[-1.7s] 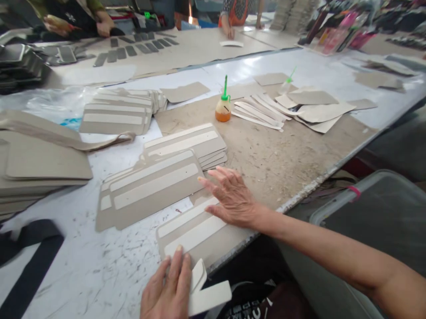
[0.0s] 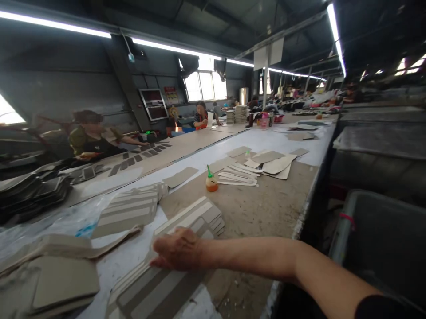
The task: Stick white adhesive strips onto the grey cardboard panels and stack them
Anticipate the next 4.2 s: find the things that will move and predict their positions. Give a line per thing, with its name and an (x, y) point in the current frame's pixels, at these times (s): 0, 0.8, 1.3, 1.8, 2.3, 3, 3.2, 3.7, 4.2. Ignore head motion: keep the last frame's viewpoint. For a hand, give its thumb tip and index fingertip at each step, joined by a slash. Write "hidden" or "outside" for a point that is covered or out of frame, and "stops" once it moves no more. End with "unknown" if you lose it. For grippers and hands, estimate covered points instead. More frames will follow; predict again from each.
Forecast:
grey cardboard panel: (166, 279) hidden hidden (174, 284) stops
grey cardboard panel: (268, 157) (265, 157) (268, 153) (251, 239) (240, 305) stops
right hand: (151, 272)/(160, 251) (262, 163)/(265, 160) (267, 151)/(270, 154) (246, 262)/(255, 269) outside outside outside outside outside

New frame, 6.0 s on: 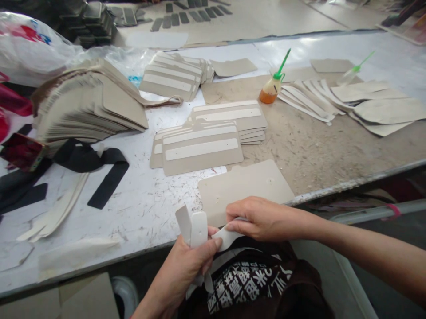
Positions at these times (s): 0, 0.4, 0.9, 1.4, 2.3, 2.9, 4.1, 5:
bundle of white strips: (196, 235) (192, 248) (186, 294) (187, 296) (143, 291) (149, 273) (181, 257) (221, 240)
white adhesive strip: (230, 235) (229, 248) (222, 263) (217, 263) (164, 281) (171, 267) (277, 214) (245, 193)
left hand: (223, 237)/(223, 241) (223, 250)/(222, 255) (203, 269)/(207, 264) (209, 273)/(209, 270) (122, 262)/(154, 230) (163, 279)/(174, 226) (205, 244)/(206, 243) (211, 225)/(220, 208)
right hand: (229, 229)/(238, 233) (229, 240)/(235, 246) (237, 287)/(223, 279) (229, 301)/(216, 290) (145, 266)/(159, 274) (164, 262)/(176, 268) (254, 181)/(254, 193) (221, 194)/(225, 194)

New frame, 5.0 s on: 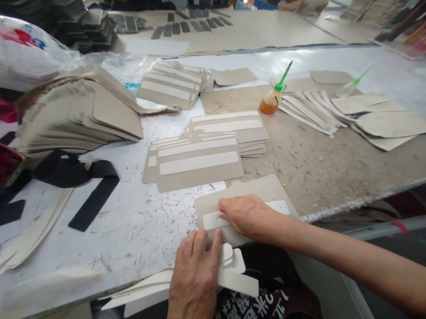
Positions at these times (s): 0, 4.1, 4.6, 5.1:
bundle of white strips: (220, 275) hidden (175, 279) (174, 277)
right hand: (220, 215)/(224, 214) (276, 193)/(276, 190) unknown

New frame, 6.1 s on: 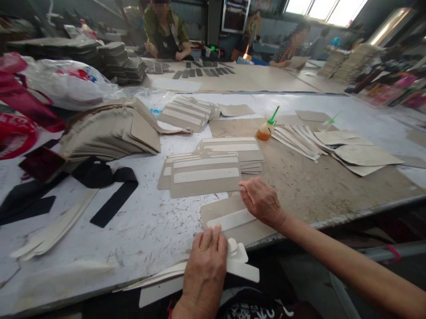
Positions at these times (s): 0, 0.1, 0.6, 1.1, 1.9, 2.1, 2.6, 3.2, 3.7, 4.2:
bundle of white strips: (223, 263) (223, 265) (173, 277) (193, 284) (210, 260) (215, 267) (173, 265) (206, 250) (208, 245) (211, 244)
white adhesive strip: hidden hidden hidden hidden hidden (243, 199) (227, 258) (230, 219) (231, 216) (231, 214)
left hand: (219, 247)/(225, 236) (220, 247)/(226, 237) (197, 248)/(203, 246) (213, 264)/(217, 283) (231, 262)/(233, 288) (228, 284)/(232, 290) (207, 261)/(202, 269) (200, 233)/(206, 219) (203, 232)/(207, 218) (202, 232)/(209, 218)
right hand: (242, 192)/(239, 187) (226, 199)/(222, 190) (208, 218)/(205, 224) (198, 244)/(214, 254) (208, 225)/(209, 237) (264, 172)/(249, 171) (217, 275)/(210, 265) (217, 205)/(222, 209) stops

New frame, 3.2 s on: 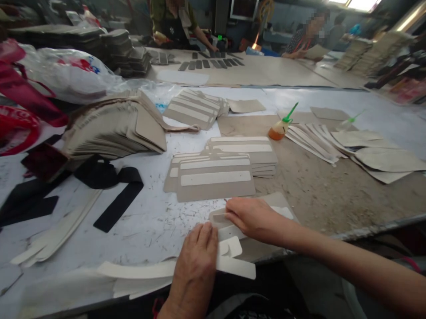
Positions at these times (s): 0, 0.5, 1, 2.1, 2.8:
bundle of white strips: (216, 264) (218, 259) (222, 257) (226, 257) (226, 255)
white adhesive strip: (243, 230) (243, 227) (243, 226) (245, 224) (252, 220)
left hand: (209, 244)/(215, 228) (212, 243)/(217, 227) (211, 243)/(219, 227) (215, 243)/(221, 228) (215, 240)/(222, 223)

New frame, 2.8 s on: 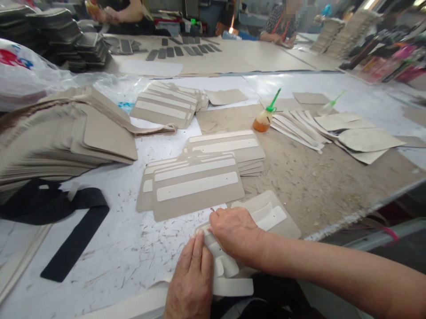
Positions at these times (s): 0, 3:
bundle of white strips: (216, 282) (225, 271)
right hand: (212, 226)/(215, 225) (225, 193)/(221, 166)

